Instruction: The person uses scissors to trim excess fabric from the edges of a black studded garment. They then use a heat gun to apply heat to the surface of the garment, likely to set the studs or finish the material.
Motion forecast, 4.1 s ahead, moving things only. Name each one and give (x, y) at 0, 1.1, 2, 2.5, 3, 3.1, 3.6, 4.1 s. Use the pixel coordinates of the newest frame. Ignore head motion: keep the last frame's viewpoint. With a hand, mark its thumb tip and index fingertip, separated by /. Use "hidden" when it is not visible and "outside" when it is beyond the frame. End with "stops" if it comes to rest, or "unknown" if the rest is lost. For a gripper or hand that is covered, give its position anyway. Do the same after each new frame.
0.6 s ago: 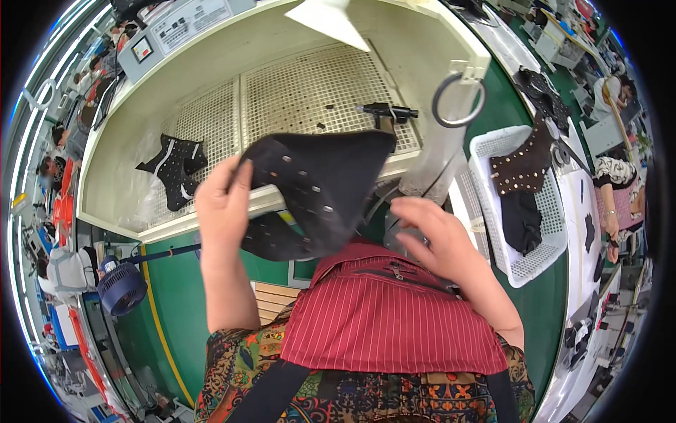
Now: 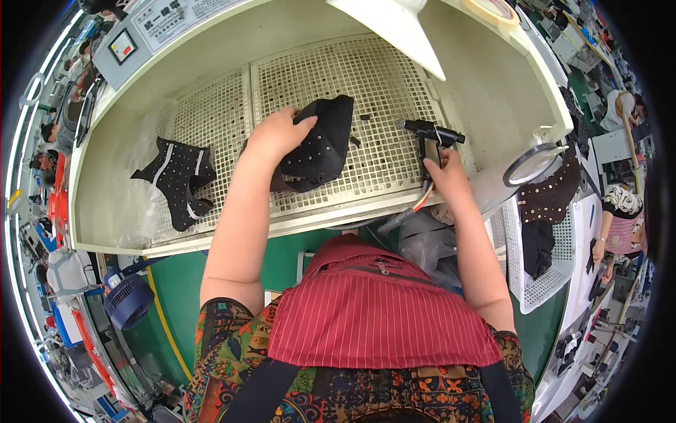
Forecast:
black studded shoe upper: (315, 146) (314, 143) (318, 143) (318, 145) (305, 145) (293, 147) (367, 204) (591, 278)
black spray gun: (433, 141) (384, 147) (411, 128) (420, 153) (435, 129) (441, 135) (449, 159) hidden
left hand: (306, 117)/(295, 119) (294, 110)/(303, 119) (293, 109)/(304, 118) (298, 111)/(307, 118) (275, 126)/(278, 125) (249, 140)/(257, 134) (280, 219)/(291, 173) (609, 241)/(605, 238)
right hand: (429, 161)/(443, 152) (385, 171)/(394, 149) (407, 153)/(418, 133) (421, 177)/(434, 155) (428, 140)/(425, 137) (433, 141)/(430, 135) (433, 241)/(430, 220) (492, 310)/(492, 295)

